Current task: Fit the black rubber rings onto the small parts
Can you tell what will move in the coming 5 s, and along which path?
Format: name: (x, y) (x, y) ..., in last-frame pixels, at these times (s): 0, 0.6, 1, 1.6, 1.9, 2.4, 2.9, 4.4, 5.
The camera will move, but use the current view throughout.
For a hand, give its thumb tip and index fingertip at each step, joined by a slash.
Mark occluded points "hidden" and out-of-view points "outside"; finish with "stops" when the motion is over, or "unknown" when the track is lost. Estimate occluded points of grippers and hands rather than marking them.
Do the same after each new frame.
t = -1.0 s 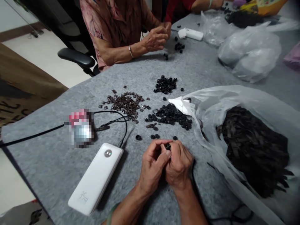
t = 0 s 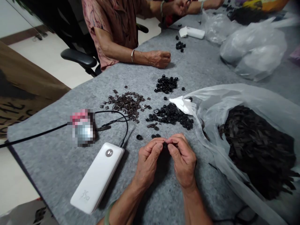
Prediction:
assembled black round buckle: (165, 145) (169, 158) (170, 166) (171, 177) stops
small black round part: (176, 138) (176, 138) (177, 138) (179, 140) (172, 144) (167, 146) (164, 145) (151, 139) (156, 142)
left hand: (161, 143)/(169, 143) (174, 160)/(171, 161) (173, 181)/(175, 190) (172, 166)/(175, 169) (171, 149)/(169, 144) (168, 147)/(167, 145) (167, 146)/(166, 143) (149, 134)/(157, 144) (157, 138)/(158, 143)
right hand: (171, 144)/(167, 144) (186, 137)/(184, 136) (179, 140)/(174, 136) (181, 139)/(176, 137) (174, 141)/(170, 142) (170, 143)/(167, 146) (171, 141)/(168, 145) (157, 138)/(160, 144) (159, 102)/(156, 105)

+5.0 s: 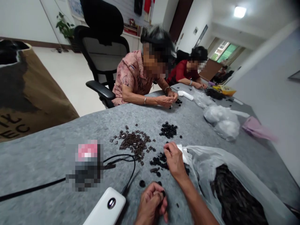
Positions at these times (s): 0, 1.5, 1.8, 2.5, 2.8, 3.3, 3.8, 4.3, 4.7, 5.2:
small black round part: (163, 194) hidden hidden hidden (156, 186) (162, 191) (167, 194) (170, 197) (169, 197) (172, 200)
small metal clip: hidden hidden hidden hidden (167, 171) (171, 188) (173, 190) (177, 192) (175, 192) (175, 196)
right hand: (166, 149)/(163, 150) (150, 109)/(153, 107) (155, 116)/(157, 118) (163, 111)/(163, 113) (170, 167)/(168, 168) (175, 187)/(171, 185) (177, 185)/(174, 184) (183, 188)/(179, 182) (178, 188)/(177, 184) (178, 193)/(177, 193)

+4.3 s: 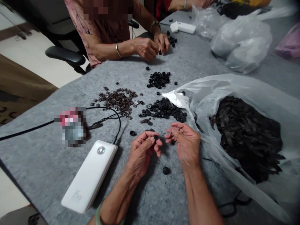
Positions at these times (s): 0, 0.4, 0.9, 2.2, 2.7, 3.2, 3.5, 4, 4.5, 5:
small metal clip: (166, 134) (166, 134) (163, 136) (157, 137) (155, 138) (155, 140) (156, 139) stops
right hand: (172, 128)/(171, 126) (169, 130)/(169, 127) (164, 133)/(166, 134) (162, 136)/(158, 138) (160, 138)/(158, 136) (158, 139)/(154, 139) (158, 139)/(154, 141) (164, 136)/(157, 137) (164, 138)/(160, 139) (162, 140)/(160, 143)

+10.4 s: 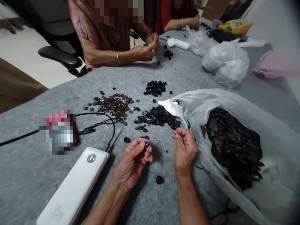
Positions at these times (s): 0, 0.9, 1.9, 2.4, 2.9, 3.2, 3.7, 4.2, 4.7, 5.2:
small black round part: (147, 145) (144, 145) (151, 169) (136, 151) (137, 149) (134, 143) (141, 145) (143, 142) (145, 143) (146, 143)
small metal clip: (148, 145) (145, 146) (150, 171) (136, 152) (137, 150) (134, 143) (142, 146) (144, 143) (147, 144) hidden
black rubber ring: hidden hidden hidden hidden (155, 94) (147, 114) (152, 138) (152, 139) (151, 141) (149, 142)
left hand: (150, 143)/(147, 142) (147, 142)/(147, 144) (146, 164)/(152, 165) (133, 146)/(138, 148) (134, 145)/(139, 147) (132, 141)/(136, 142) (142, 144)/(141, 143) (145, 142)/(143, 141) (148, 145)/(145, 142) (148, 145)/(144, 143)

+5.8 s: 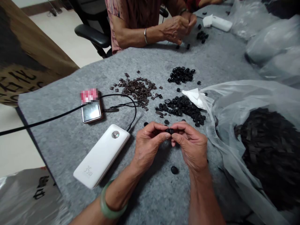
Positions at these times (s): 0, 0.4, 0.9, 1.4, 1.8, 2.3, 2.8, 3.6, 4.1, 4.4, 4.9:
left hand: (174, 133)/(168, 131) (172, 134)/(169, 132) (172, 135)/(169, 134) (171, 134)/(168, 135) (169, 133)/(166, 134) (172, 136)/(171, 128) (176, 140)/(173, 135) (171, 134)/(167, 131) (170, 133)/(165, 130) (173, 135)/(168, 132) (174, 137)/(168, 135)
right hand: (171, 133)/(170, 130) (172, 133)/(170, 129) (172, 132)/(171, 132) (172, 134)/(169, 131) (170, 131)/(167, 130) (171, 131)/(167, 133) (173, 131)/(172, 137) (177, 126)/(175, 129) (175, 132)/(171, 128) (175, 132)/(172, 136) (175, 131)/(174, 138)

